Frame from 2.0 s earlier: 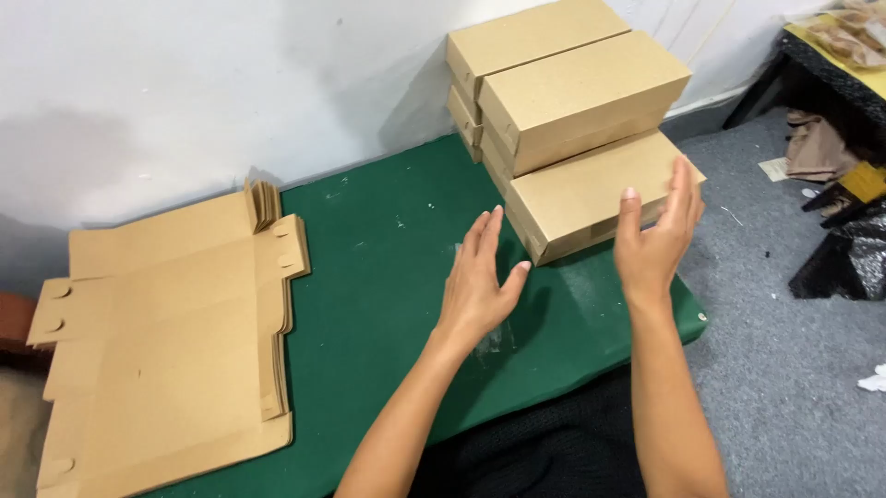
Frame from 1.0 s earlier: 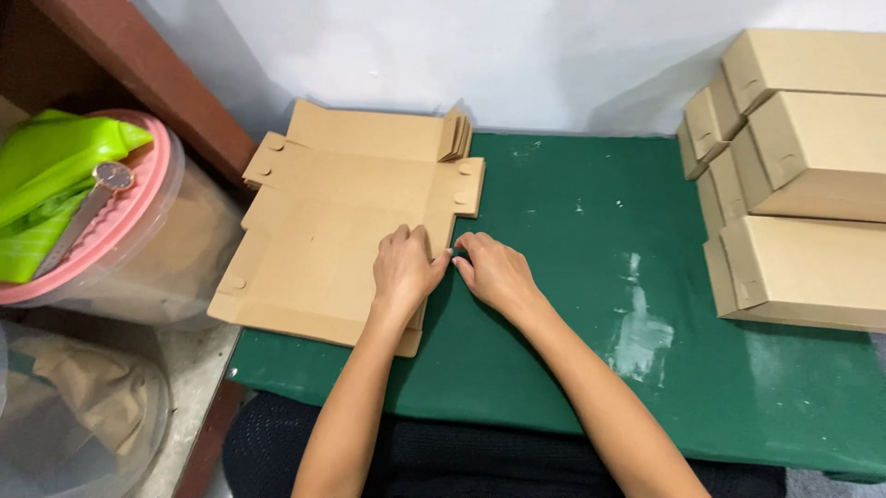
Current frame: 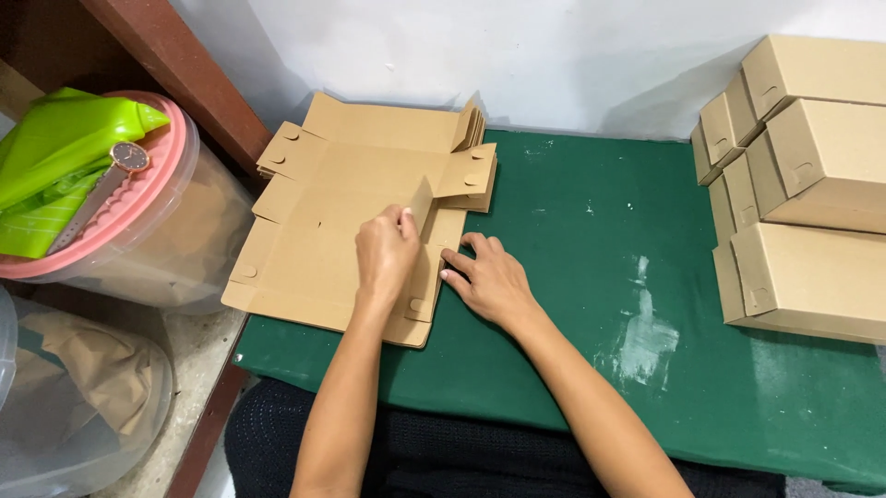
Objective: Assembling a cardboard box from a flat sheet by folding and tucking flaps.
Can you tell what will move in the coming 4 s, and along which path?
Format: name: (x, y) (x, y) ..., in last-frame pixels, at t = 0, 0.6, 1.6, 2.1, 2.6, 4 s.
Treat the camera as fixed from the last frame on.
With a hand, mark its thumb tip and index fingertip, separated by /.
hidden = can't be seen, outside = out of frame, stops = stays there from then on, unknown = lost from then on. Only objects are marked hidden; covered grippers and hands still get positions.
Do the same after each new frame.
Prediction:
flat die-cut cardboard box sheet: (367, 214) (407, 207) (558, 235) (568, 234) (557, 235) (558, 222)
left hand: (408, 216)/(410, 226) (438, 207)/(444, 207) (467, 246)/(464, 227) (462, 234)/(475, 227) (460, 228)/(468, 221) (510, 308)/(495, 293)
right hand: (447, 273)/(443, 256) (468, 254)/(465, 251) (641, 233)/(676, 205) (630, 266)/(664, 230) (546, 368)/(555, 327) (561, 327)/(551, 323)

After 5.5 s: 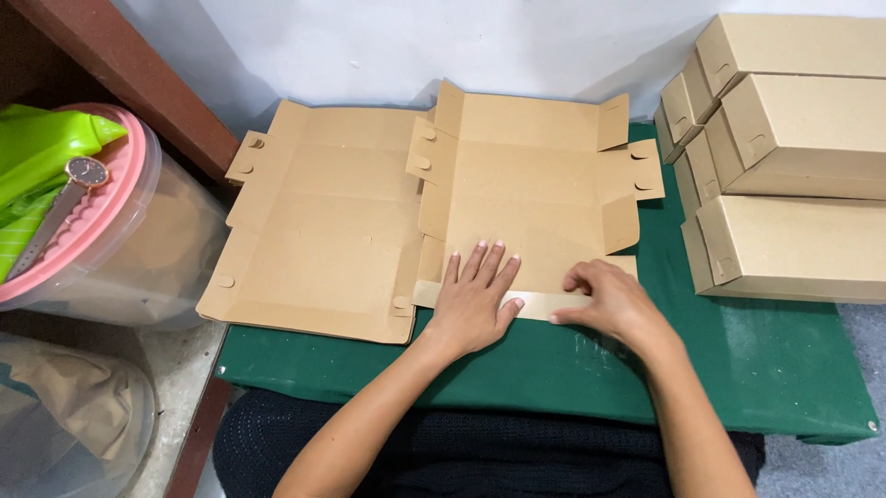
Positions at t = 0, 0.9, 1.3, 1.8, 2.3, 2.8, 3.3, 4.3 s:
left hand: (522, 301)/(516, 261) (519, 301)/(516, 258) (517, 302)/(515, 259) (516, 301)/(514, 259) (516, 314)/(513, 275) (490, 335)/(469, 292) (468, 302)/(472, 290) (501, 288)/(479, 294)
right hand: (549, 321)/(566, 292) (576, 343)/(585, 313) (523, 344)/(539, 302) (567, 343)/(592, 307) (521, 338)/(526, 301) (521, 335)/(522, 301) (534, 318)/(530, 309) (563, 297)/(544, 285)

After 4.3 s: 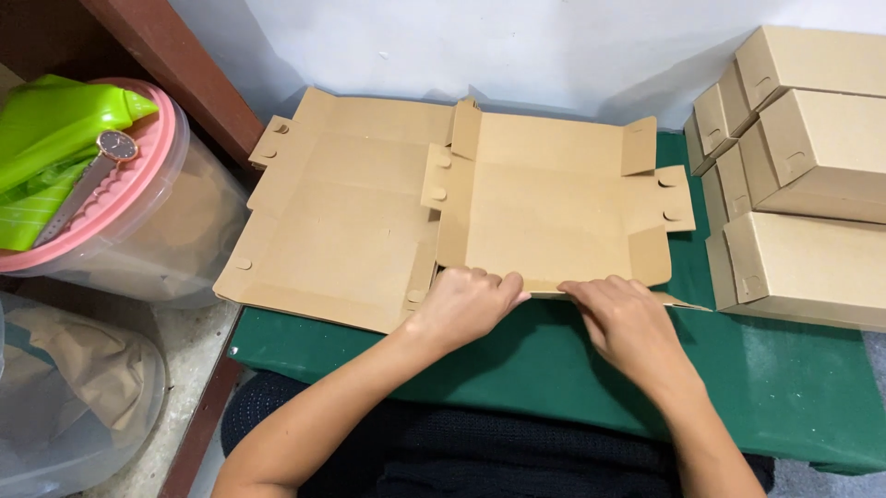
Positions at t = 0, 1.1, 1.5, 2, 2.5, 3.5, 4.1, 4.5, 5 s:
left hand: (521, 291)/(498, 295) (473, 221)/(462, 205) (529, 237)/(528, 212) (557, 252)/(557, 223) (559, 253)/(556, 222) (557, 254)/(526, 211) (557, 251)/(555, 223) (559, 251)/(557, 223) (542, 227)/(524, 205)
right hand: (582, 304)/(563, 291) (563, 230)/(583, 223) (561, 238)/(584, 226) (582, 230)/(590, 231) (571, 236)/(583, 241) (564, 239)/(567, 233) (561, 166)/(573, 131) (573, 145)/(583, 136) (588, 187)/(582, 165)

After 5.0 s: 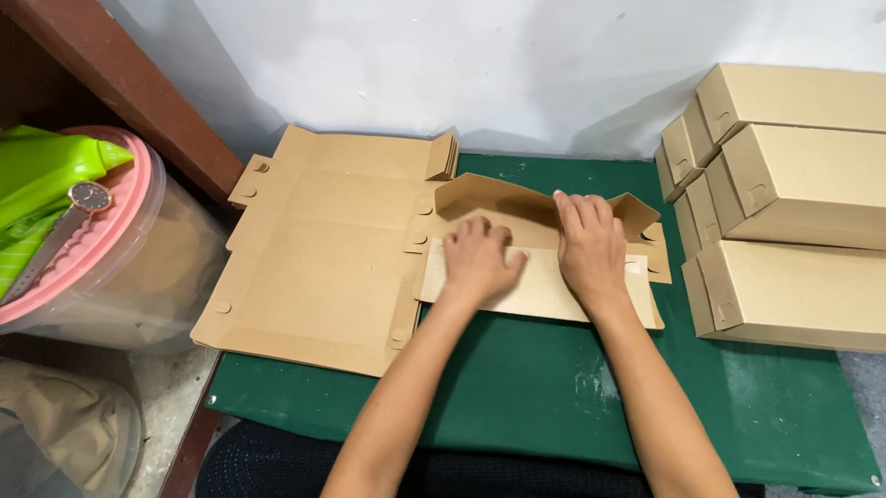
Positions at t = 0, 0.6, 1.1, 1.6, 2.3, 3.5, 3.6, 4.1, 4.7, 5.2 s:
left hand: (523, 259)/(505, 237) (523, 260)/(494, 228) (522, 259)/(493, 239) (523, 255)/(510, 240) (525, 254)/(525, 225) (537, 256)/(547, 235) (534, 255)/(540, 232) (535, 253)/(490, 216) (542, 264)/(544, 236) (552, 269)/(544, 236)
right hand: (566, 219)/(558, 198) (551, 217)/(561, 192) (572, 254)/(570, 238) (570, 261)/(576, 249) (539, 238)/(536, 219) (548, 248)/(550, 226) (548, 248)/(547, 225) (547, 250)/(548, 226) (547, 248)/(588, 224) (566, 301)/(597, 275)

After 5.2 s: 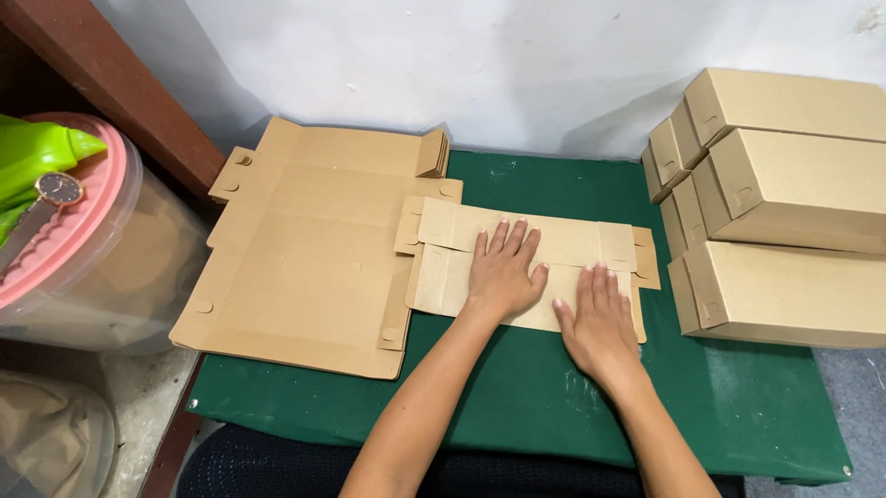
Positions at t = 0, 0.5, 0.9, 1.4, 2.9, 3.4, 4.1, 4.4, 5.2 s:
flat die-cut cardboard box sheet: (526, 264) (528, 265) (528, 262) (527, 266) (531, 270) (531, 269) (511, 250) (492, 257) (505, 247)
left hand: (544, 267)/(535, 234) (546, 266)/(540, 235) (546, 265)/(539, 234) (543, 267)/(541, 237) (506, 254)/(482, 229) (534, 264)/(539, 234) (499, 207)/(476, 198) (458, 226)/(441, 202) (414, 217)/(434, 198)
right hand: (557, 299)/(586, 273) (560, 286)/(586, 261) (568, 240)/(587, 220) (565, 252)/(578, 235) (543, 247)/(548, 224) (543, 247)/(547, 224) (551, 236)/(557, 230) (532, 247)/(544, 221) (597, 275)/(571, 220)

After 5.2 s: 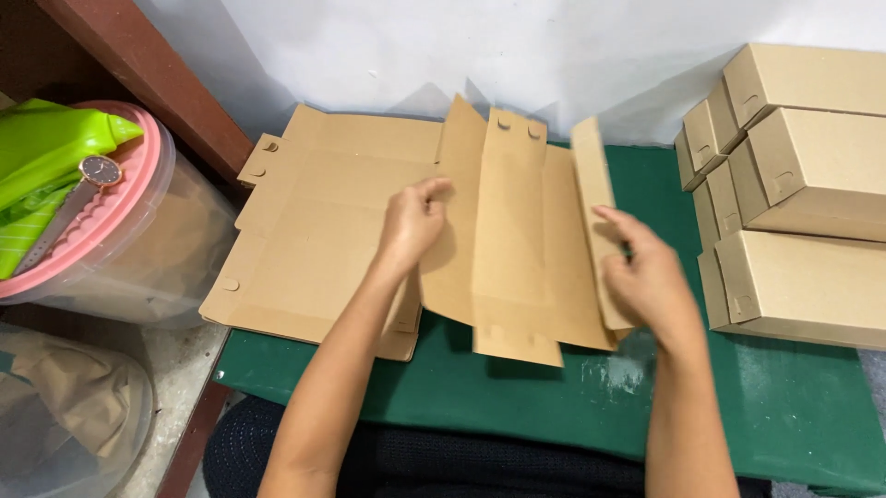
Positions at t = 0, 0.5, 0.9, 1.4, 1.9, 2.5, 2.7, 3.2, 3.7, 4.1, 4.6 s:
flat die-cut cardboard box sheet: (523, 235) (513, 235) (493, 229) stops
left hand: (432, 204)/(453, 184) (386, 211)/(408, 183) (367, 211)/(384, 186) (585, 327)/(589, 294) (582, 317)/(583, 296) (574, 294)/(575, 291) (561, 283)/(578, 273) (596, 295)/(616, 298) (581, 298)/(617, 297) (578, 299)/(616, 294) (572, 304)/(613, 294)
right hand: (619, 266)/(593, 208) (655, 267)/(651, 239) (621, 270)/(632, 244) (606, 284)/(590, 275) (627, 339)/(612, 313) (624, 298)/(625, 295) (626, 306)/(621, 302) (631, 318)/(625, 312) (630, 319)/(633, 310) (617, 323)/(620, 313) (598, 321)/(602, 306)

